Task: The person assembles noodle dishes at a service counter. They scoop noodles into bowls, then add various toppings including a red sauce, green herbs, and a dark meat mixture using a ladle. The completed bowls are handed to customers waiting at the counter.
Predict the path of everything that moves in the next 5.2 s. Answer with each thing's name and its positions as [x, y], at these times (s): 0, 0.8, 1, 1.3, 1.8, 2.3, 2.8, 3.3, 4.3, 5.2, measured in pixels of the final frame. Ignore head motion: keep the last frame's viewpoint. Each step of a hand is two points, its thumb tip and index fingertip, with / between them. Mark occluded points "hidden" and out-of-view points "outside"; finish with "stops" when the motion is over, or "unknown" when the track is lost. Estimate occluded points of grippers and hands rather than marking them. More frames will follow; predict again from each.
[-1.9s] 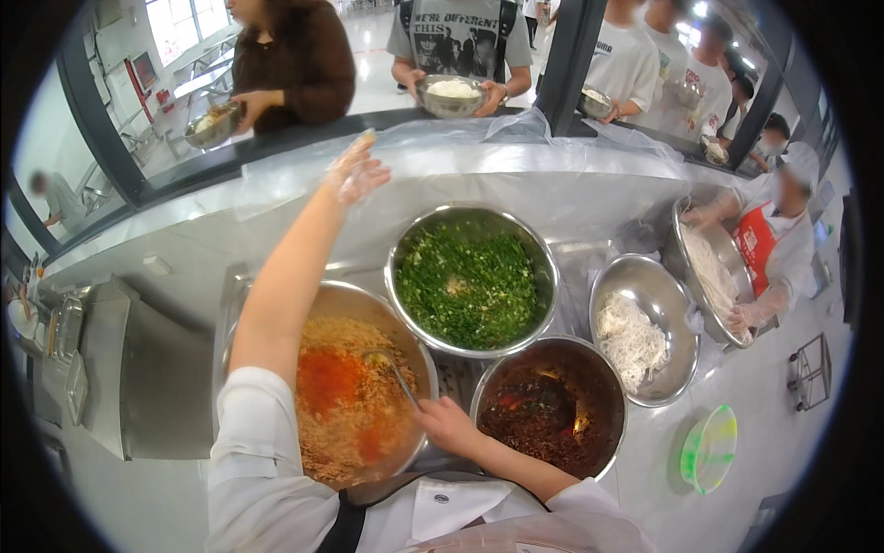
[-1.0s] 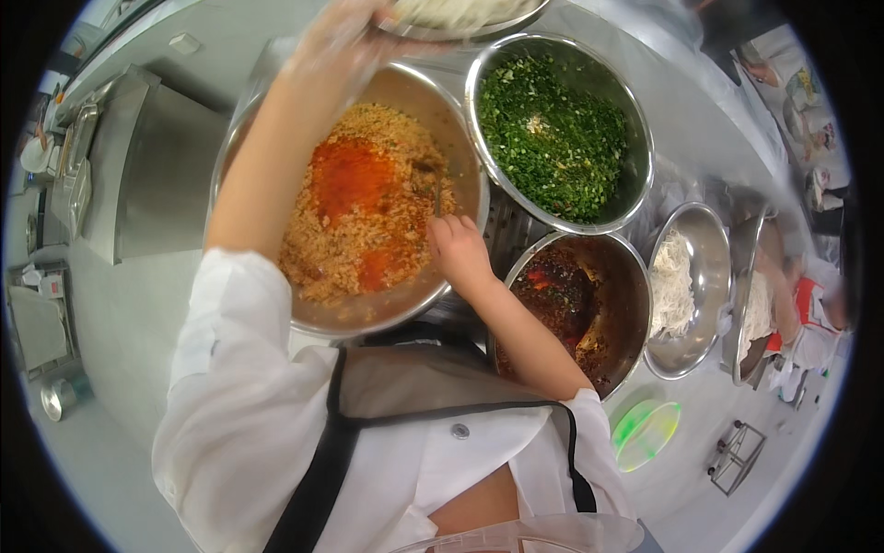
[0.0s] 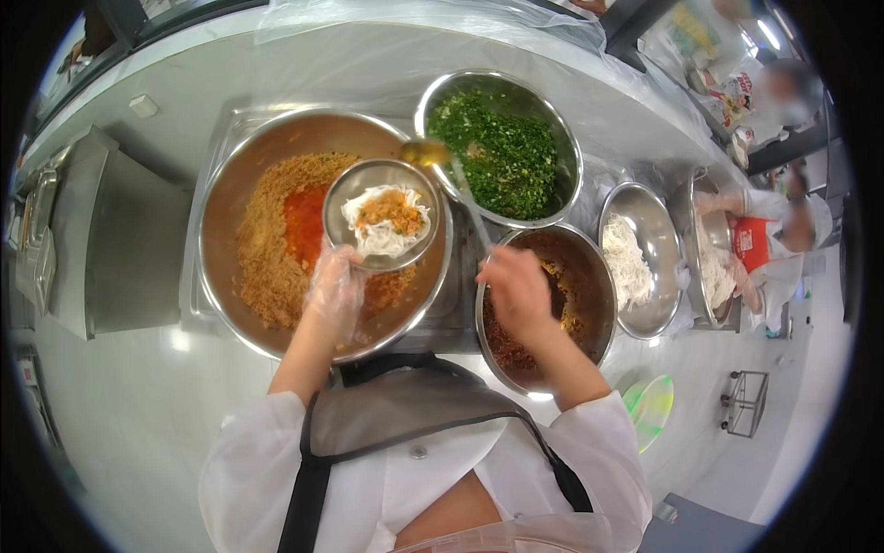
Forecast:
metal ladle: [459, 187] [514, 166] [502, 168] [493, 166] [574, 267] [510, 316] [558, 309] [548, 200] [508, 158] [548, 288]
small steel bowl of noodles: [381, 214] [393, 205] [392, 206] [381, 215] [400, 225] [412, 237] [429, 238] [462, 191] outside hidden
small steel bowl of noodles: hidden hidden hidden hidden hidden hidden hidden [579, 12] [579, 12] [563, 81]
left hand: [359, 259]/[343, 218] [366, 255]/[354, 219] [363, 254]/[352, 221] [350, 267]/[341, 233] [361, 267]/[361, 236] [366, 267]/[369, 251] [386, 272]/[392, 241] [424, 227]/[425, 185] outside [484, 56]/[488, 58]
right hand: [489, 276]/[483, 263] [555, 170]/[546, 169] [535, 167]/[528, 165] [515, 159]/[509, 159] [627, 294]/[617, 288] [538, 329]/[529, 328] [607, 344]/[594, 340] [547, 310]/[549, 295] [531, 163]/[522, 162] [552, 309]/[551, 306]

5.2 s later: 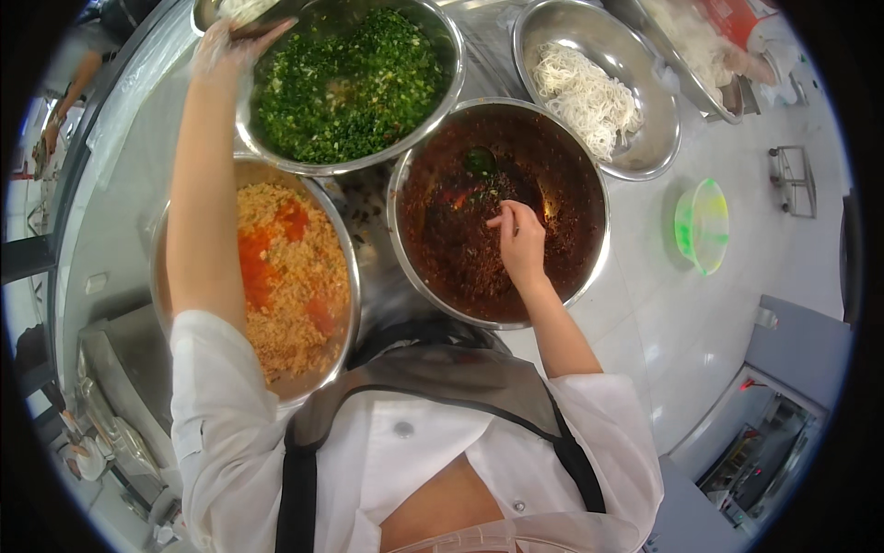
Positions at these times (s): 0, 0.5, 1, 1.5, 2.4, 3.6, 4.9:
metal ladle: [490, 187] [474, 221] [397, 206] [228, 245] [234, 274] [333, 96] [499, 194]
small steel bowl of noodles: [238, 10] [215, 193] [218, 332] [186, 404] [183, 402] [70, 169] hidden
small steel bowl of noodles: hidden hidden hidden hidden hidden outside [207, 37]
left hand: [238, 25]/[255, 15] [234, 213]/[229, 177] [294, 287]/[273, 251] [264, 354]/[239, 329] [243, 362]/[223, 354] [95, 186]/[101, 168] [193, 48]/[201, 42]
right hand: [508, 209]/[506, 204] [525, 224]/[514, 224] [509, 314]/[491, 307] [292, 250]/[282, 251] [253, 237]/[255, 242] [343, 88]/[343, 92] [553, 206]/[542, 207]

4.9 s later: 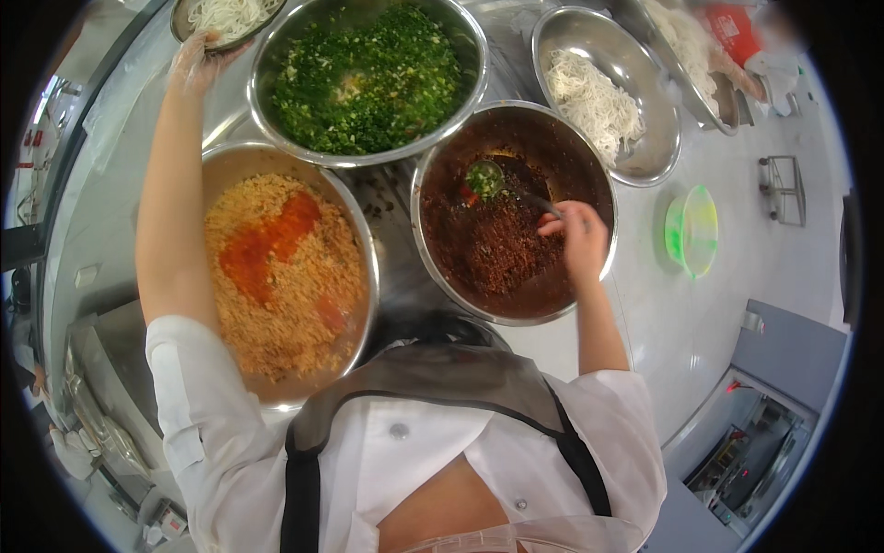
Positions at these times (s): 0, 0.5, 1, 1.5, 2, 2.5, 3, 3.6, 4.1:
metal ladle: [517, 194] [484, 237] [509, 212] [278, 262] [283, 264] [266, 271] [213, 257] [337, 97] [364, 76]
small steel bowl of noodles: [225, 17] [253, 81] [311, 239] [266, 304] [210, 374] [213, 370] [215, 286] [85, 155] [74, 129]
left hand: [209, 26]/[216, 22] [233, 139]/[233, 112] [302, 288]/[302, 249] [289, 332]/[274, 298] [250, 386]/[236, 360] [249, 379]/[230, 364] [244, 313]/[239, 283] [94, 187]/[101, 172] [70, 156]/[79, 142]
right hand: [568, 207]/[557, 208] [531, 248]/[518, 250] [605, 266]/[583, 263] [395, 314]/[370, 319] [308, 263]/[309, 259] [285, 227]/[286, 234] [321, 304]/[291, 307] [354, 86]/[355, 87] [418, 53]/[406, 59]

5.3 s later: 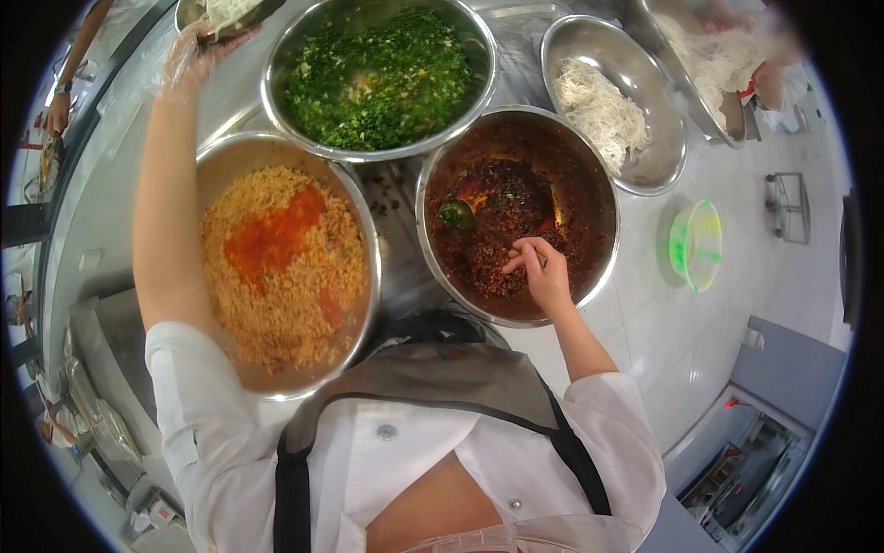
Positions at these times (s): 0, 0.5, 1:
metal ladle: [486, 232] [516, 211] [295, 270]
small steel bowl of noodles: [225, 12] [262, 196] [241, 318]
left hand: [213, 29]/[223, 12] [265, 231]/[252, 195] [282, 313]/[256, 279]
right hand: [525, 246]/[515, 247] [606, 237]/[587, 236] [405, 328]/[376, 344]

